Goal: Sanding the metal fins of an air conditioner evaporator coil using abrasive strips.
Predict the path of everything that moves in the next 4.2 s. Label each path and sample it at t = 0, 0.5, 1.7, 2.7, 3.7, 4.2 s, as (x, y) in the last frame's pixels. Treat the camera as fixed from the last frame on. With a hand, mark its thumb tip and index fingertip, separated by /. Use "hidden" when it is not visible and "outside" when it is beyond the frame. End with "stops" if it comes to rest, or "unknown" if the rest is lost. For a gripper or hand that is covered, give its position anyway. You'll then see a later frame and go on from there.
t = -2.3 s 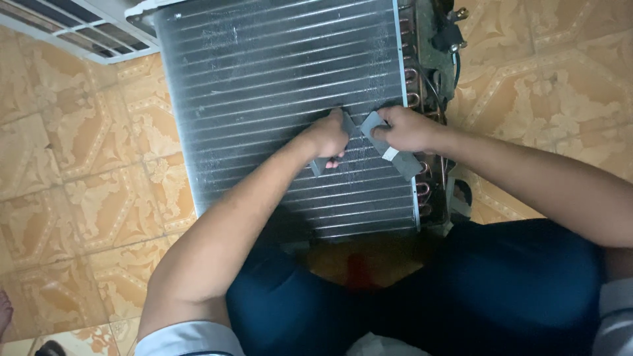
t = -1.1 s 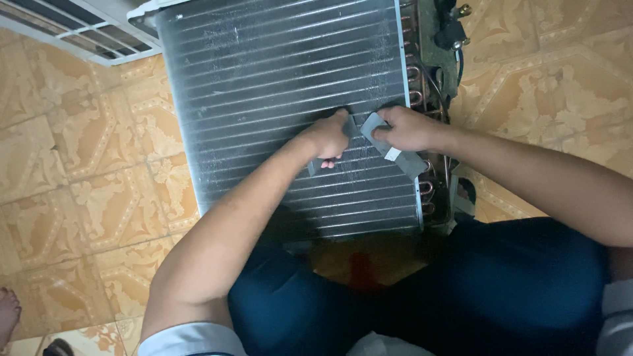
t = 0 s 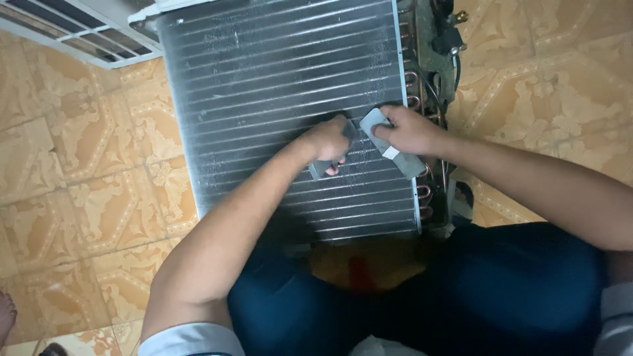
gray abrasive strip with white band: (392, 144) (394, 147) (393, 147) (389, 148) (396, 156) (393, 157)
left hand: (344, 142)/(345, 127) (344, 138)/(345, 127) (351, 140)/(344, 123) (357, 138)/(347, 124) (350, 148)/(349, 136) (346, 150)/(348, 137)
right hand: (373, 134)/(378, 133) (374, 138)/(381, 140) (375, 134)/(381, 139) (373, 135)/(376, 123) (375, 149)/(381, 149) (375, 146)/(376, 149)

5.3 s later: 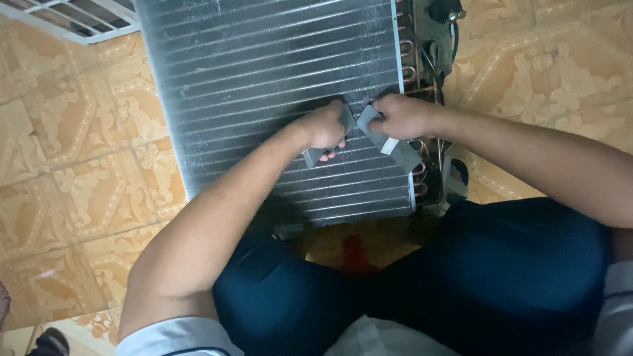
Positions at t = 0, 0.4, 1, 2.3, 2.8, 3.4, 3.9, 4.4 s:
left hand: (338, 128)/(340, 116) (340, 128)/(340, 114) (341, 126)/(341, 118) (348, 135)/(350, 126) (330, 117)/(328, 101) (341, 126)/(343, 115) stops
right hand: (369, 127)/(374, 130) (368, 126)/(372, 125) (369, 127)/(375, 129) (369, 132)/(372, 123) (377, 115)/(384, 116) (369, 121)/(374, 116) (373, 117)/(375, 121) (370, 122)/(375, 127)

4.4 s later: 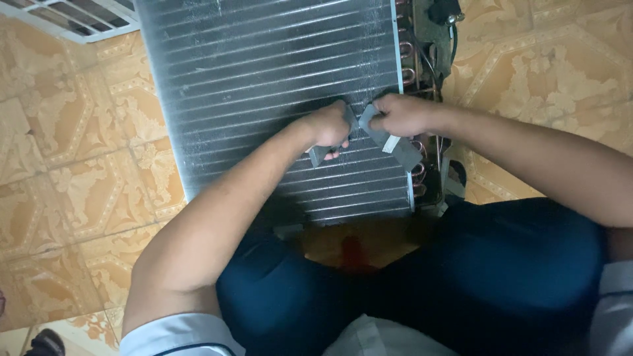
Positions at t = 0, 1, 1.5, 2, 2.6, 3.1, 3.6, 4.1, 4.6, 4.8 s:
left hand: (343, 128)/(344, 116) (345, 129)/(347, 126) (344, 129)/(344, 123) (345, 130)/(346, 120) (343, 126)/(346, 121) (338, 120)/(341, 119) (342, 126)/(349, 128) (341, 125)/(346, 124) (348, 129)/(350, 130) (349, 128)/(348, 125)
right hand: (370, 123)/(374, 128) (371, 125)/(375, 127) (366, 125)/(371, 121) (371, 122)/(375, 116) (370, 123)/(368, 118) (377, 115)/(378, 104) (368, 126)/(371, 120) (372, 127)/(375, 122) (371, 125)/(373, 125) (369, 126)/(370, 124)

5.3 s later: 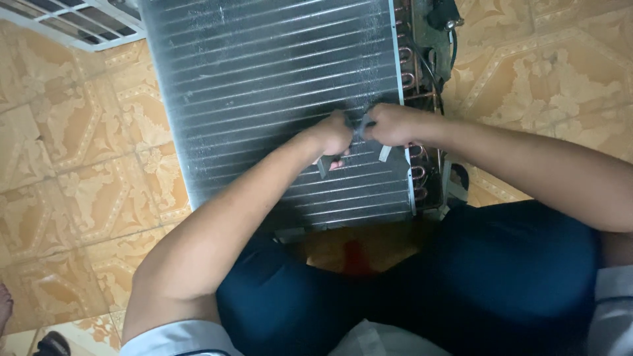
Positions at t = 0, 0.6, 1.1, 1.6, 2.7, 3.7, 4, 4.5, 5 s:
gray abrasive strip with white band: (385, 143) (387, 143) (389, 143) (390, 143) (390, 144) (391, 142) (390, 139) (393, 136) (398, 134)
left hand: (350, 132)/(353, 134) (346, 135)/(349, 133) (347, 133)/(349, 132) (349, 134)/(351, 140) (346, 133)/(350, 136) (347, 134)/(350, 137) (347, 136)/(351, 140) (341, 135)/(347, 129) (338, 136)/(344, 123)

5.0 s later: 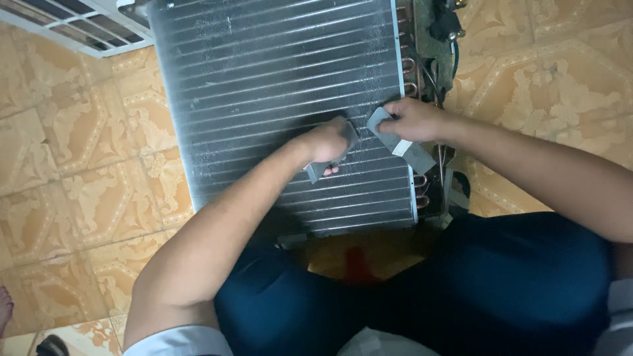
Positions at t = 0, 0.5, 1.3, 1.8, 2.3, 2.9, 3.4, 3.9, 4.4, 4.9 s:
gray abrasive strip: (332, 153) (332, 154) (334, 147) (331, 141) (334, 137) (331, 133) (329, 133) (347, 142) (348, 143) (352, 141)
gray abrasive strip with white band: (401, 141) (401, 142) (403, 129) (405, 125) (405, 126) (404, 120) (408, 124) (413, 136) stops
left hand: (341, 143)/(347, 131) (342, 147)/(349, 135) (347, 135)/(348, 124) (340, 131)/(339, 111) (341, 127)/(338, 109) (346, 126)/(339, 106) (344, 128)/(340, 112) (361, 134)/(357, 114) stops
right hand: (377, 132)/(378, 131) (378, 134)/(383, 135) (379, 116)/(386, 116) (385, 111)/(386, 106) (379, 112)/(383, 122) (382, 99)/(384, 107) (383, 115)/(389, 103) (380, 125)/(386, 115) (384, 121)/(390, 128) (383, 119)/(386, 119)

